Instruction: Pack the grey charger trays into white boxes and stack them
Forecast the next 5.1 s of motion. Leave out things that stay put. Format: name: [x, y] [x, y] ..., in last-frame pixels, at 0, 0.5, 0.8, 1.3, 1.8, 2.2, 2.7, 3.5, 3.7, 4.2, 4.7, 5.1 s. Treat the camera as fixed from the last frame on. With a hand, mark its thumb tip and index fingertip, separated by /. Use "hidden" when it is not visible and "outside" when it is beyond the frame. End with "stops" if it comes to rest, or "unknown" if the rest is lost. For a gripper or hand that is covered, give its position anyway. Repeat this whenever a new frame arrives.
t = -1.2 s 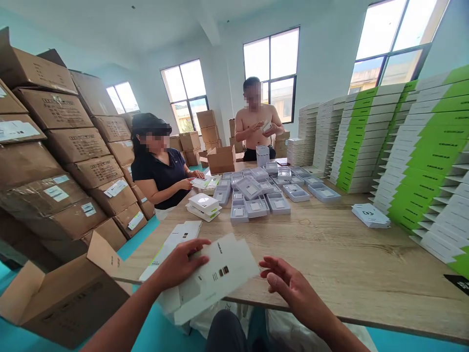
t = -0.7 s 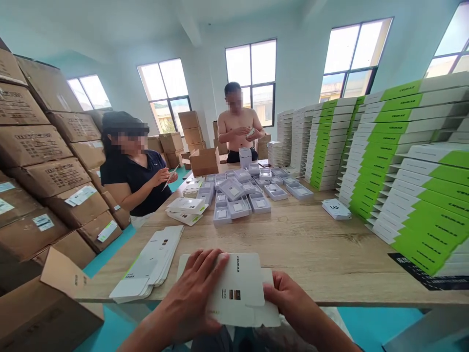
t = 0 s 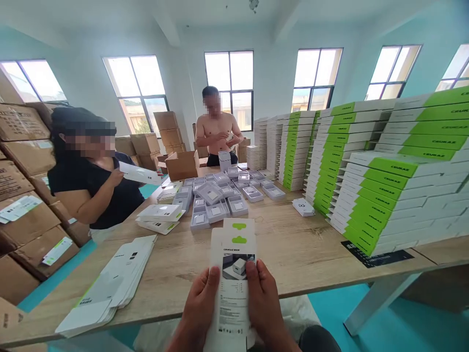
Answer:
white and green packaging box: [233, 284] [231, 259] [233, 265] [229, 278] [240, 276] [241, 280] [235, 295] [234, 277] [242, 277] [238, 266] [233, 268] [231, 266]
left hand: [223, 265]/[231, 269] [219, 249]/[228, 256] [217, 250]/[235, 250] [237, 296]/[225, 240] [217, 303]/[248, 259] [221, 298]/[245, 273] [224, 297]/[236, 277] [221, 281]/[250, 266] [225, 278]/[250, 269] [228, 281]/[237, 275] [227, 281]/[233, 273] [226, 280]/[228, 271]
right hand: [247, 261]/[242, 276] [247, 259]/[239, 271] [248, 260]/[241, 272] [247, 256]/[231, 261] [261, 247]/[228, 256] [250, 264]/[230, 266] [236, 271]/[242, 301] [257, 290]/[253, 269] [253, 284]/[246, 277] [249, 263]/[251, 258] [247, 263]/[255, 263] [242, 262]/[244, 259]

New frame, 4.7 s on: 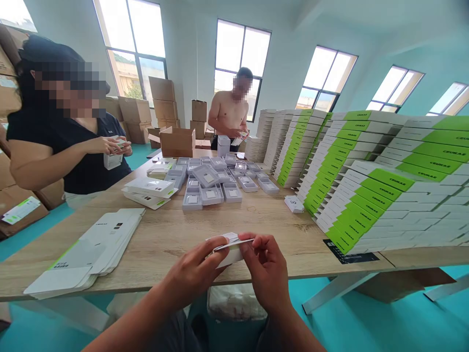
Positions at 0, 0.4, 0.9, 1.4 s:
white and green packaging box: [229, 250] [228, 248] [230, 244] [236, 240]
left hand: [221, 262]/[229, 254] [221, 260]/[226, 252] [219, 257]/[226, 252] [225, 249]/[224, 233]
right hand: [245, 246]/[252, 248] [240, 245]/[241, 243] [240, 236]/[250, 234] [250, 239]/[258, 219]

